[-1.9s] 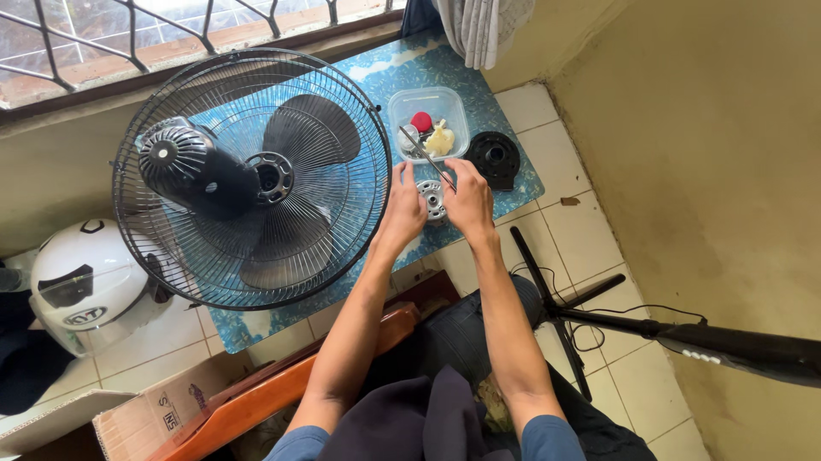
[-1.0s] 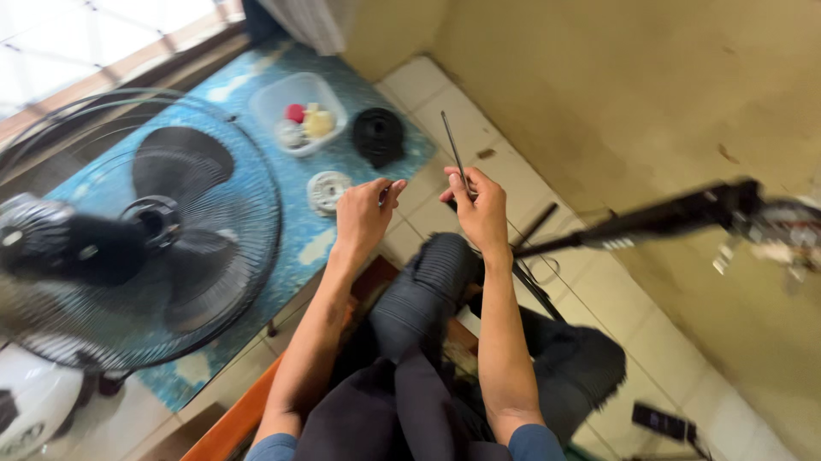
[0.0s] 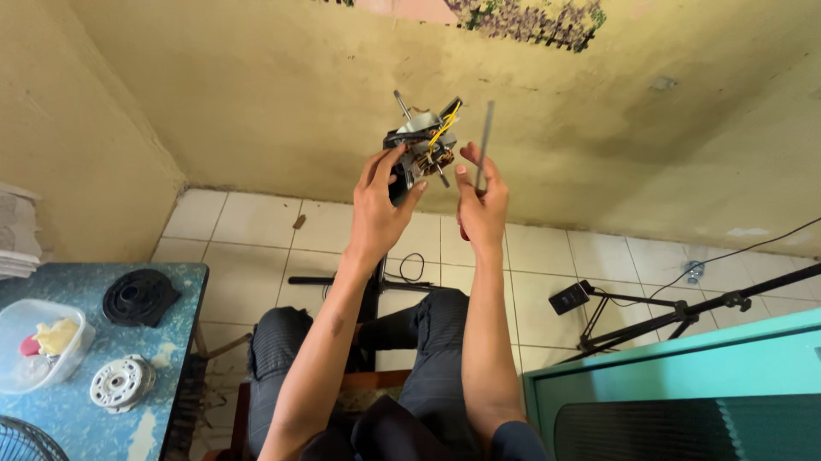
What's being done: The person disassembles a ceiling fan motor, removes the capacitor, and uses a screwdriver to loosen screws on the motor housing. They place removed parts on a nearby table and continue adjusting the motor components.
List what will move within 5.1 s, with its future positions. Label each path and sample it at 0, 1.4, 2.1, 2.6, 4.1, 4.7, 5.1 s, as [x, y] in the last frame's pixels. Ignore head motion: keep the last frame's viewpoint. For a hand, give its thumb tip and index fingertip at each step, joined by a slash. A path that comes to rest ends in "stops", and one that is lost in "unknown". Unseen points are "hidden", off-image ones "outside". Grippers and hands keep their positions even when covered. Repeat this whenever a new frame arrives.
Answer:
red-handled screwdriver: [478, 183] [467, 188] [463, 194] [469, 199] [453, 222] [422, 211] [392, 200]
copper-wound motor stator: [430, 154] [427, 156] [425, 171] [430, 173] [377, 231] [359, 235] [358, 238]
grey capacitor with yellow wires: hidden [467, 164] [462, 185] [471, 190] [417, 222] [313, 217] [289, 210]
left hand: [423, 183]/[401, 144] [428, 199]/[400, 138] [406, 186]/[404, 158] [414, 190]/[405, 162] [367, 220]/[359, 202] [370, 242]/[355, 214] [374, 249]/[349, 188]
right hand: [462, 164]/[469, 144] [431, 196]/[449, 157] [430, 189]/[440, 166] [437, 193]/[448, 168] [421, 226]/[423, 220] [389, 207]/[389, 201] [372, 198]/[368, 170]

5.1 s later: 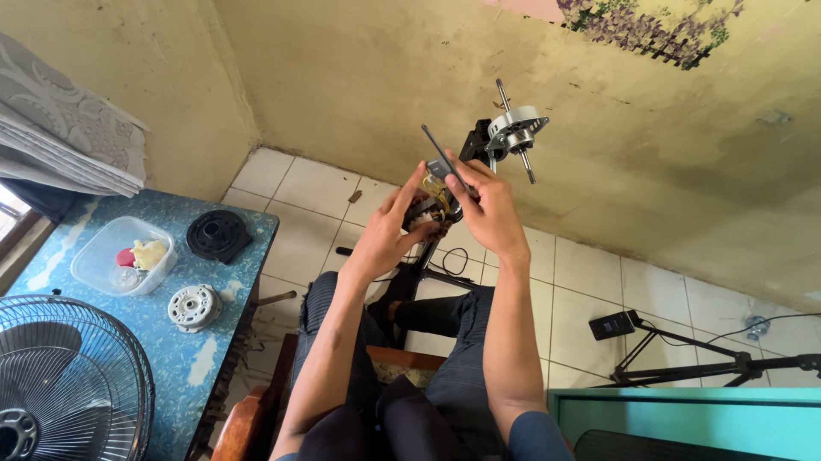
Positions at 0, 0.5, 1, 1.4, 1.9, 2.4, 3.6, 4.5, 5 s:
red-handled screwdriver: [463, 183] [505, 195] [509, 199] [489, 196] [472, 196] [480, 199] [463, 219] [463, 234] [473, 226]
copper-wound motor stator: [426, 215] [426, 219] [429, 223] [436, 229] [436, 231] [432, 225] [420, 229] [424, 237] [430, 229]
grey capacitor with yellow wires: [439, 168] [493, 179] [475, 173] [462, 164] [454, 162] [445, 166] stops
left hand: [435, 229]/[422, 165] [425, 215]/[409, 162] [429, 219]/[414, 165] [431, 225]/[428, 180] [432, 226]/[415, 167] [426, 216]/[416, 173] [408, 196]/[428, 196] [419, 211]/[419, 211] [413, 203]/[418, 191]
right hand: [445, 177]/[445, 150] [479, 177]/[511, 138] [480, 179]/[479, 170] [464, 181]/[461, 167] [455, 188]/[452, 170] [463, 194]/[466, 172] [444, 216]/[443, 197] [440, 229]/[436, 217] [447, 220]/[446, 208]

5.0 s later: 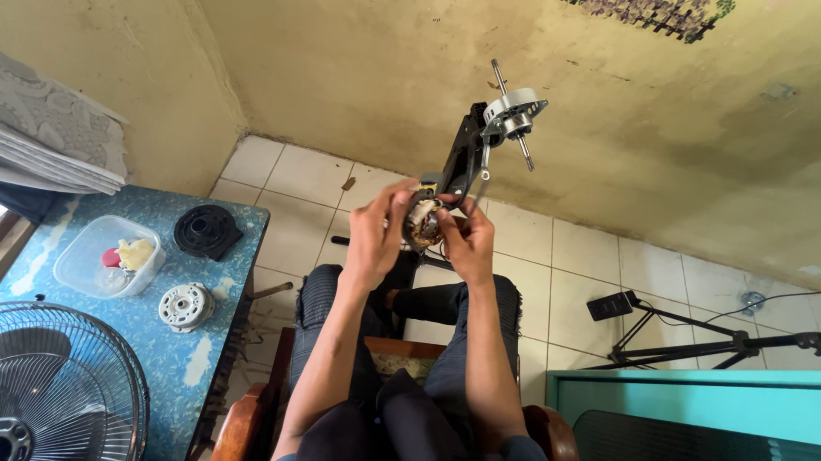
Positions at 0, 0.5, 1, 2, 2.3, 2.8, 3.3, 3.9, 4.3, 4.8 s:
red-handled screwdriver: [467, 218] [481, 222] [486, 224] [464, 227] [453, 229] [447, 222] [449, 219] [496, 209] [538, 179] [543, 177]
copper-wound motor stator: [423, 222] [429, 215] [428, 209] [404, 211] [405, 221] [417, 223] [429, 214] stops
grey capacitor with yellow wires: [430, 182] [430, 182] [433, 192] [440, 210] [438, 215] hidden hidden hidden hidden hidden
left hand: [404, 195]/[410, 183] [412, 211]/[423, 210] [418, 216]/[420, 203] [391, 201]/[398, 206] [407, 215]/[403, 220] [409, 210]/[415, 213] [419, 195]/[423, 192] [450, 167]/[445, 144] [482, 128]/[480, 86] [480, 131]/[481, 100]
right hand: [440, 211]/[439, 199] [452, 211]/[454, 202] [449, 212]/[456, 187] [430, 223]/[433, 199] [429, 226]/[430, 208] [435, 224]/[437, 210] [435, 218]/[439, 208] [475, 202]/[472, 197] [520, 159]/[531, 155] [527, 159]/[526, 156]

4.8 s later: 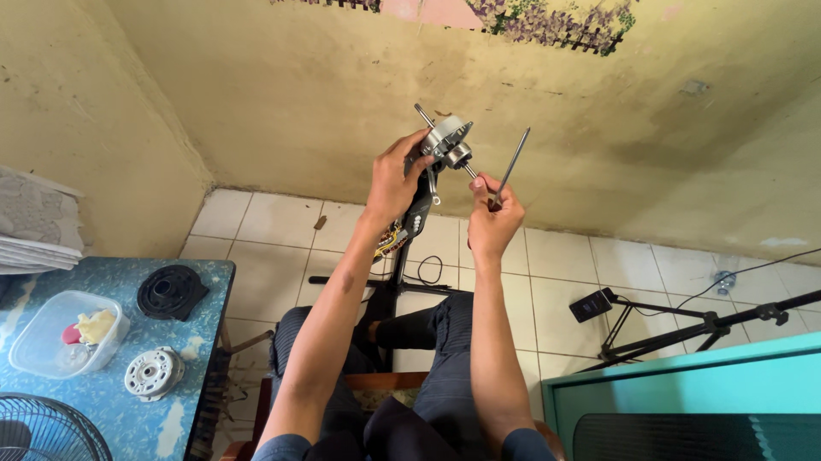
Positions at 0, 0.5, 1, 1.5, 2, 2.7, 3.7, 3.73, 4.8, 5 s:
red-handled screwdriver: [498, 193] [503, 196] [510, 177] [501, 170] [499, 167] [482, 183] [429, 179] [429, 179] [454, 205] [451, 207]
rotor with steel shaft: [457, 154] [461, 156] [467, 152] [459, 147] [458, 144] [459, 134] [459, 135] [459, 135] [461, 134] [464, 141]
left hand: [430, 158]/[426, 130] [432, 160]/[426, 131] [444, 170]/[433, 154] [441, 173]/[435, 159] [399, 126]/[390, 105] [410, 133]/[412, 141] [410, 134]/[418, 133] [411, 135]/[418, 133] [412, 141]/[410, 120] [420, 153]/[431, 134]
right hand: [479, 178]/[479, 176] [487, 177]/[484, 174] [495, 157]/[493, 153] [486, 150]/[483, 147] [484, 151]/[482, 147] [474, 181]/[456, 177] [424, 185]/[418, 186] [425, 185]/[418, 187] [465, 194]/[440, 176] [467, 191]/[434, 180]

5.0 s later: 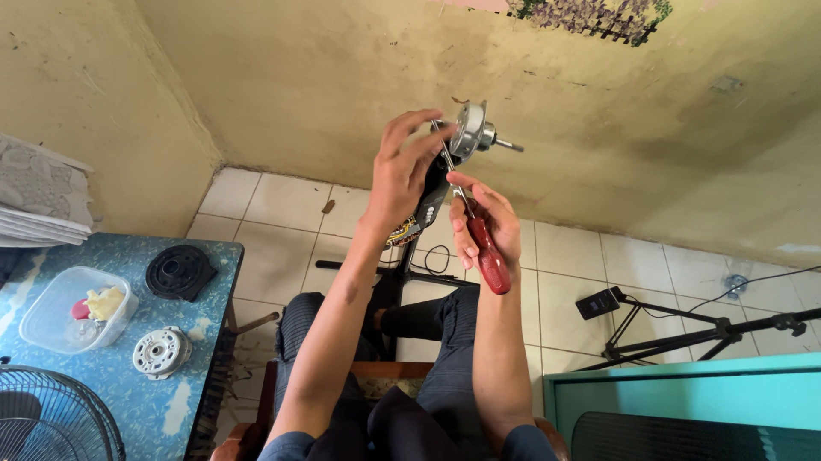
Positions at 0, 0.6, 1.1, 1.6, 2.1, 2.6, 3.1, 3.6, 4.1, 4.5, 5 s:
red-handled screwdriver: [467, 205] [511, 176] [552, 171] [554, 159] [531, 146] [532, 140] [519, 126] [494, 122] [495, 136] [498, 152] [471, 156]
left hand: [438, 147]/[451, 128] [426, 154]/[440, 144] [433, 99]/[449, 80] [445, 123]/[451, 114] [445, 126]/[447, 121] [440, 127]/[447, 120] [444, 131]/[448, 121] [444, 142]/[451, 128] [441, 136]/[448, 117] [440, 128]/[442, 113] [440, 130]/[439, 123]
right hand: [484, 189]/[450, 176] [586, 227]/[525, 161] [553, 171]/[561, 154] [552, 158]/[576, 146] [523, 145]/[548, 131] [524, 140]/[551, 123] [506, 125]/[530, 103] [486, 121]/[507, 104] [492, 134]/[509, 118] [493, 133]/[497, 116] [467, 152]/[477, 131]

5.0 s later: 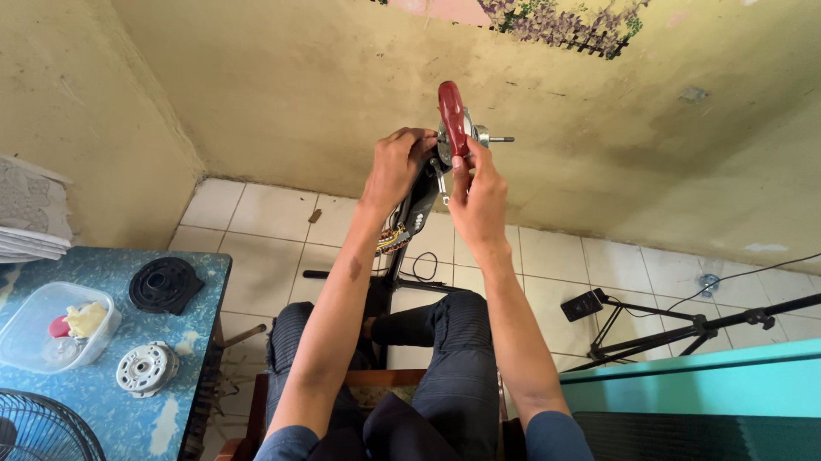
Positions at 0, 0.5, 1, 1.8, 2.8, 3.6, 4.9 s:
red-handled screwdriver: [462, 164] [448, 170] [453, 171] [458, 171] [445, 175] [446, 173] [322, 213]
silver motor housing with link arm: [462, 137] [462, 135] [465, 135] [456, 137] [461, 135] [464, 133] [456, 154]
rotor with steel shaft: [478, 137] [478, 137] [478, 139] [477, 137] [475, 132] [478, 129] [467, 170]
left hand: [430, 139]/[430, 132] [413, 146]/[430, 133] [413, 145]/[429, 130] [418, 145]/[426, 136] [419, 156]/[426, 142] [425, 158]/[429, 149] [276, 214]/[293, 209]
right hand: [457, 160]/[467, 140] [445, 169]/[455, 154] [450, 170]/[460, 162] [456, 172]/[468, 161] [443, 174]/[450, 161] [444, 171]/[451, 161] [303, 217]/[296, 196]

